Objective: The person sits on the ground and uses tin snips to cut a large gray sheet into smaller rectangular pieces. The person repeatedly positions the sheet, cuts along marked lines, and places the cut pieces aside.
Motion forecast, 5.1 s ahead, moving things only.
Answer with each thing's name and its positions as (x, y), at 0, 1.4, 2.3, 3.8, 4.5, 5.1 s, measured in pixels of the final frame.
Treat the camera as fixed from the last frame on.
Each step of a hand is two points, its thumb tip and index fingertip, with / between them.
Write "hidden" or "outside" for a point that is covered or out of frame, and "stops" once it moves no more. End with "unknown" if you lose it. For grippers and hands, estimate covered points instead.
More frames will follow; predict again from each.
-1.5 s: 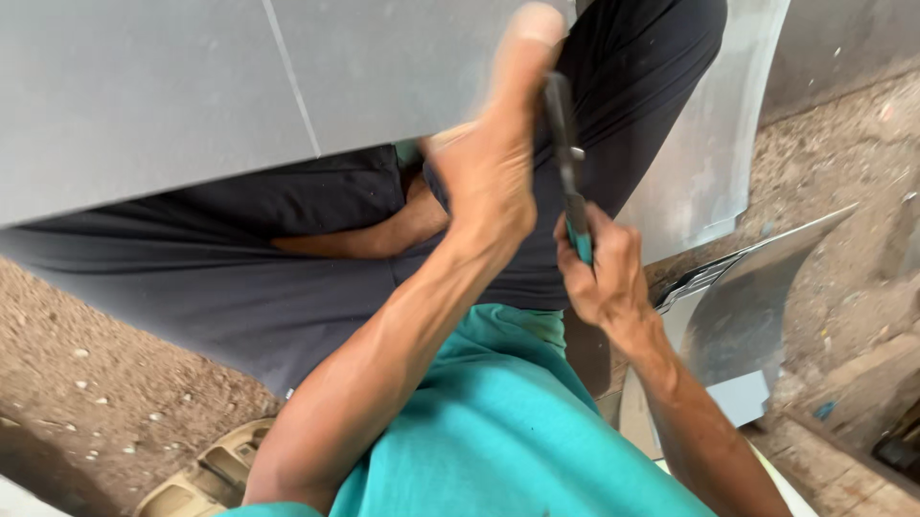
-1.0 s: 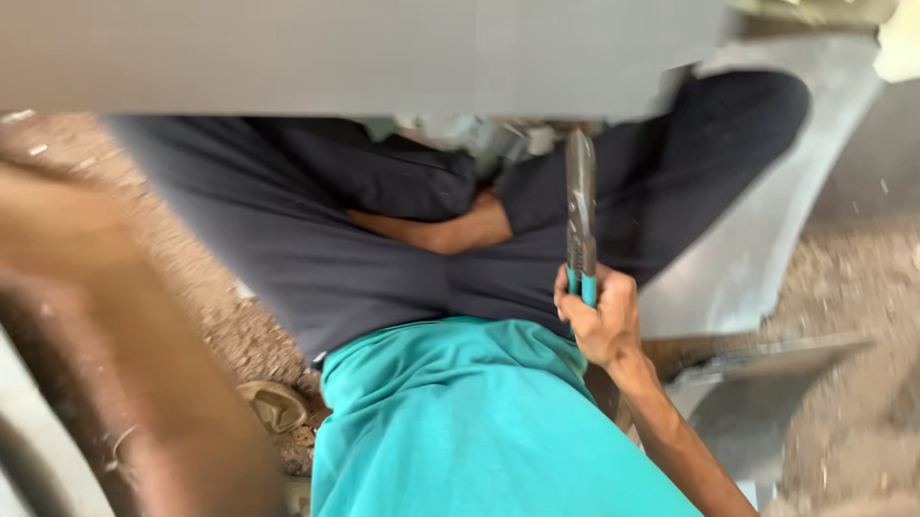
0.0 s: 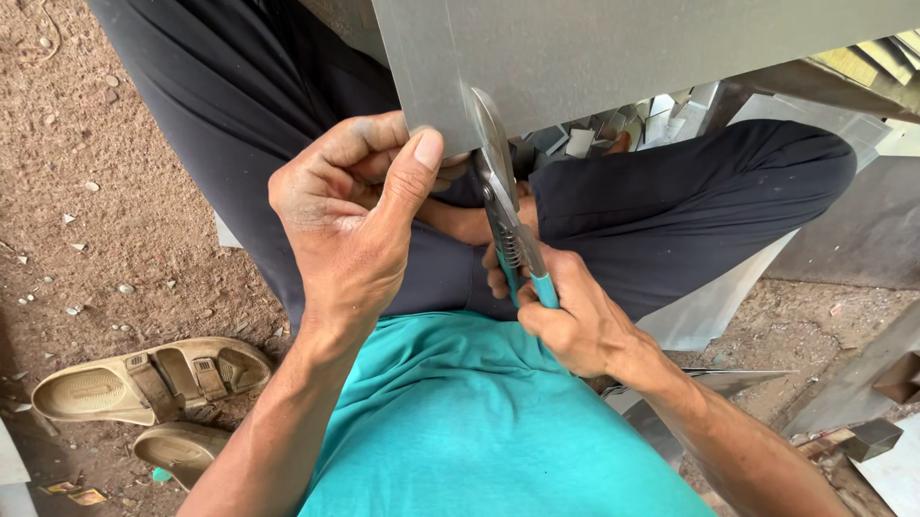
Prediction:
tin snips with teal handles: (507, 208) (723, 277) (676, 292) (579, 239) (725, 259) (690, 270)
large gray metal sheet: (604, 50) (678, 117) (900, 180) (835, 161) (651, 96) (839, 133)
left hand: (427, 150)/(429, 132) (658, 208)/(638, 190) (565, 132)/(559, 108) outside/(517, 62) (667, 173)/(648, 151) (718, 148)/(669, 117)
right hand: (529, 313)/(498, 274) (593, 352)/(584, 298) (604, 343)/(597, 335) (568, 322)/(554, 310) (585, 335)/(579, 275) (614, 325)/(614, 312)

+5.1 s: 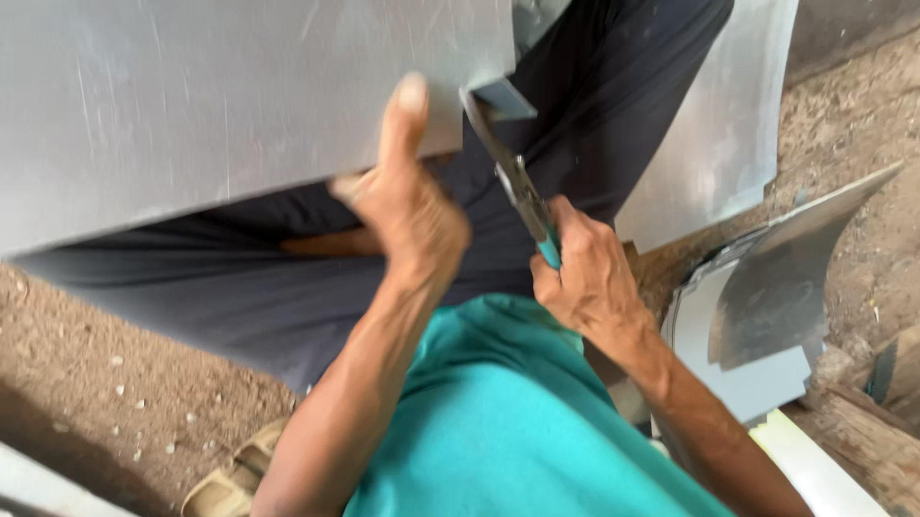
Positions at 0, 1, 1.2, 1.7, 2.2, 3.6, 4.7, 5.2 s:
tin snips with teal handles: (519, 184) (642, 306) (642, 306) (642, 306) (642, 306) (454, 280) (468, 324) (410, 223)
large gray metal sheet: (244, 93) (617, 83) (765, 149) (696, 121) (831, 271) (716, 285) stops
stack of notched metal sheets: (719, 144) (719, 144) (719, 144) (707, 138) (839, 282) hidden hidden hidden
left hand: (433, 69)/(405, 59) (627, 235)/(615, 217) (710, 180)/(699, 177) (650, 182)/(603, 172) (776, 289)/(751, 285) (395, 202)/(453, 236) (439, 246)/(465, 241) outside
right hand: (546, 253)/(545, 240) (816, 278)/(769, 242) (777, 234)/(774, 238) (723, 209)/(710, 219) (914, 355)/outside (509, 325)/(510, 246) (497, 356)/(428, 301) (454, 261)/(430, 248)

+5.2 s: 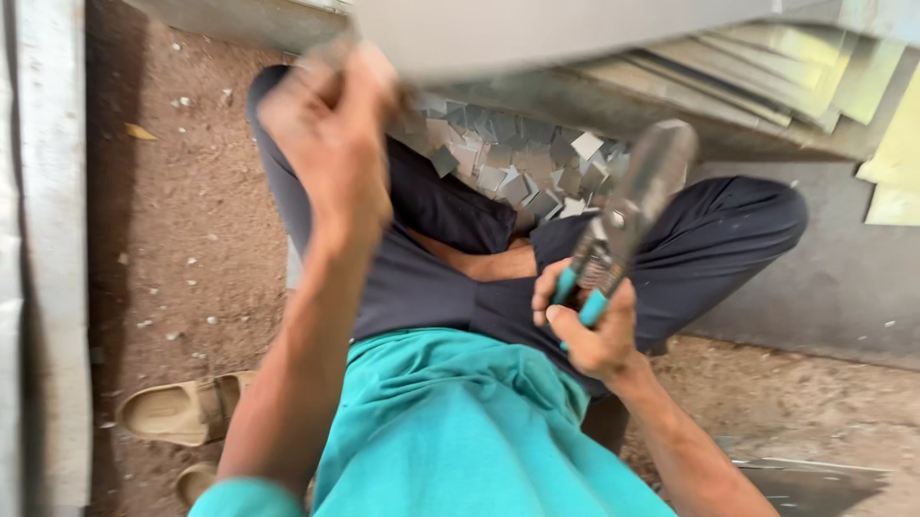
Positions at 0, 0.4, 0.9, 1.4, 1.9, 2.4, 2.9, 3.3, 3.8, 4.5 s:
tin snips with teal handles: (611, 237) (532, 254) (530, 257) (531, 246) (583, 292) (585, 284) (650, 292) (618, 282) (527, 264) (527, 261)
large gray metal sheet: (546, 29) (514, 37) (488, 44) (493, 49) (524, 124) (510, 117) (476, 112) (487, 92) (503, 101) (489, 81)
left hand: (382, 67)/(391, 62) (431, 145)/(436, 138) (432, 158)/(434, 155) (410, 60)/(420, 116) (605, 191)/(603, 189) (595, 199)/(591, 195) (633, 177)/(612, 172) (345, 113)/(344, 96) (434, 172)/(437, 173) (429, 89)/(420, 132)
right hand: (556, 312)/(544, 293) (536, 321)/(500, 278) (534, 304)/(506, 280) (555, 307)/(537, 300) (585, 353)/(571, 303) (583, 332)/(575, 321) (614, 334)/(609, 327) (590, 329)/(580, 321) (512, 337)/(490, 293) (521, 310)/(513, 307)

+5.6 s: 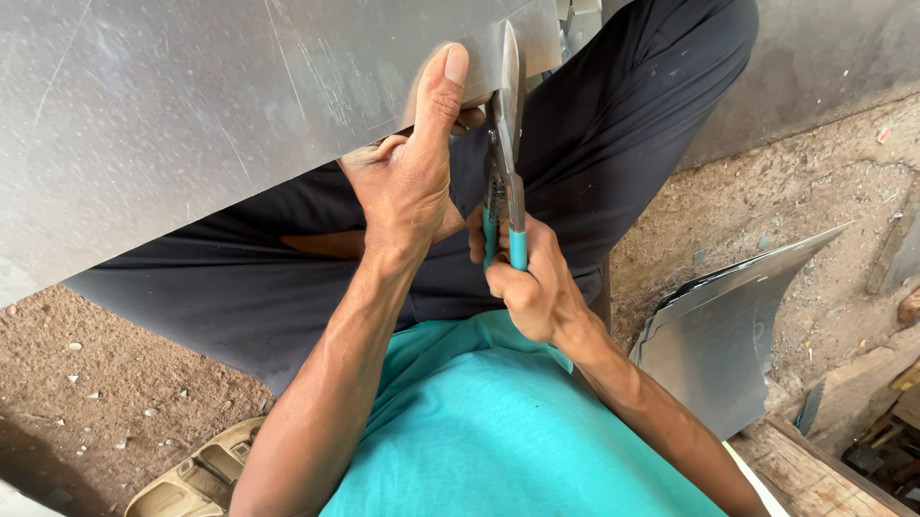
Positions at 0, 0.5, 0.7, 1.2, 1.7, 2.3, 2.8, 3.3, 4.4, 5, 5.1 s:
tin snips with teal handles: (506, 161) (571, 181) (535, 162) (418, 209) (324, 237) (334, 215) (558, 212) (543, 205) (460, 231) (431, 220) (432, 215)
large gray metal sheet: (244, 101) (221, 72) (211, 76) (331, 3) outside (361, 9) (281, 101) (273, 117) (509, 2) (536, 21) (535, 21)
left hand: (454, 78)/(452, 65) (532, 42)/(518, 29) (392, 172)/(378, 131) (129, 202)/(174, 178) (148, 235)/(151, 205) outside/(56, 174) (507, 146)/(496, 156) (506, 150)/(496, 136) (295, 192)/(306, 175) (326, 197)/(334, 173) (323, 194)/(332, 172)
right hand: (495, 271)/(477, 243) (557, 252)/(555, 243) (544, 252)/(545, 246) (467, 293)/(449, 276) (403, 332)/(351, 277) (420, 286)/(414, 285) (545, 318)/(516, 263) (533, 299)/(516, 278) (506, 318)/(476, 289) (478, 313)/(454, 283) (479, 302)/(468, 291)

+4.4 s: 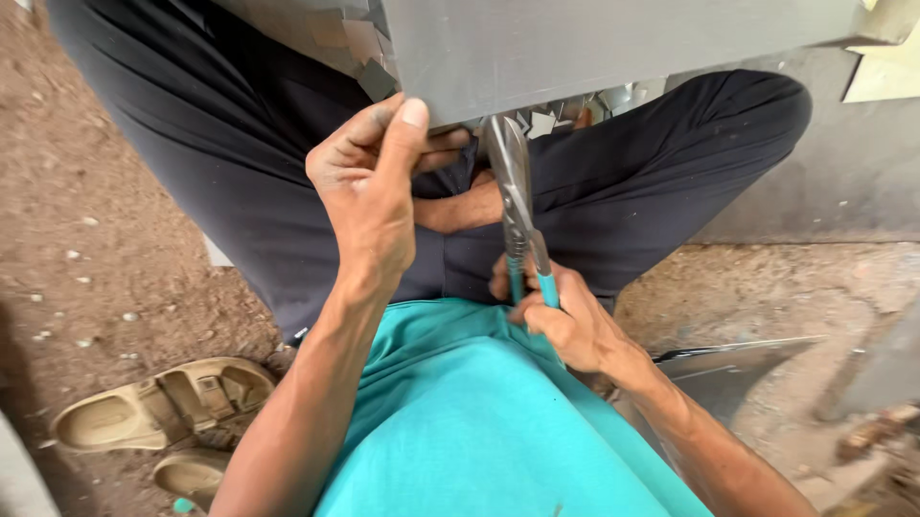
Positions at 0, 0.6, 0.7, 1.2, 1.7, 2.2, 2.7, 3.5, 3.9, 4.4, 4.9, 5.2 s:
tin snips with teal handles: (519, 215) (502, 193) (503, 190) (602, 231) (616, 210) (614, 202) (569, 266) (540, 256) (540, 256) (493, 206) (537, 165) (497, 168)
large gray metal sheet: (604, 43) (583, 45) (583, 45) (544, 55) (488, 38) (479, 28) outside (780, 277) (702, 374) stops
left hand: (403, 123)/(415, 113) (428, 137)/(438, 120) (428, 131)/(439, 118) (520, 83)/(494, 130) (635, 126)/(629, 117) (628, 121)/(618, 114) (614, 153)/(597, 124) (676, 294)/(666, 280) (670, 448)/(662, 433) outside outside (297, 54)/(311, 45)
right hand: (535, 311)/(508, 280) (516, 294)/(495, 265) (516, 286)/(505, 277) (582, 301)/(555, 261) (562, 293)/(557, 240) (567, 278)/(561, 270) (586, 306)/(619, 277) (750, 496)/(749, 505) outside (487, 245)/(524, 216) (534, 266)/(513, 250) (505, 252)/(479, 225)

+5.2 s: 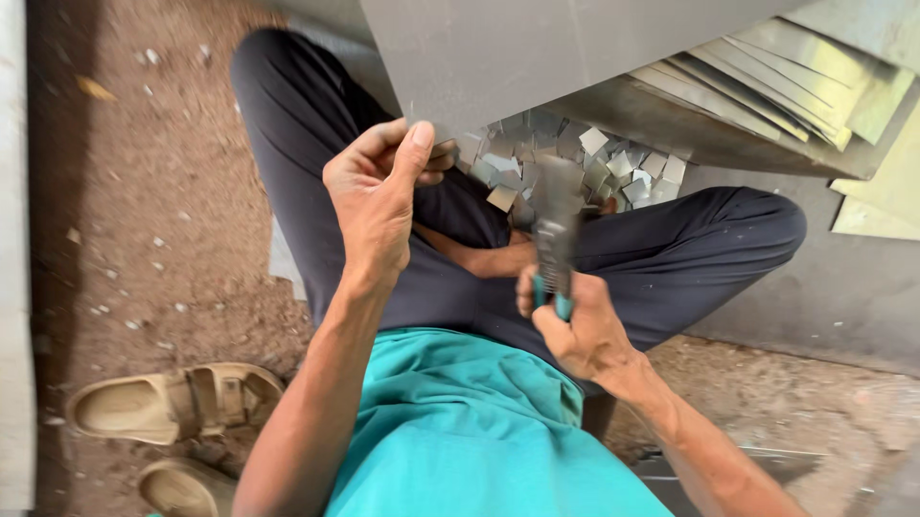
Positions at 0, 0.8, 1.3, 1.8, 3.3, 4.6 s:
tin snips with teal handles: (553, 241) (502, 206) (555, 249) (619, 287) (570, 282) (637, 308)
large gray metal sheet: (546, 50) (527, 60) (514, 87) (522, 141) (592, 139) (539, 124)
left hand: (423, 129)/(431, 125) (427, 152)/(434, 151) (475, 98)/(481, 147) (623, 225)/(614, 218) (458, 172)/(465, 169) (600, 192)/(600, 203)
right hand: (549, 316)/(527, 289) (533, 287)/(509, 267) (576, 323)/(546, 288) (583, 362)/(572, 308) (565, 361)/(548, 336) (601, 376)/(585, 325)

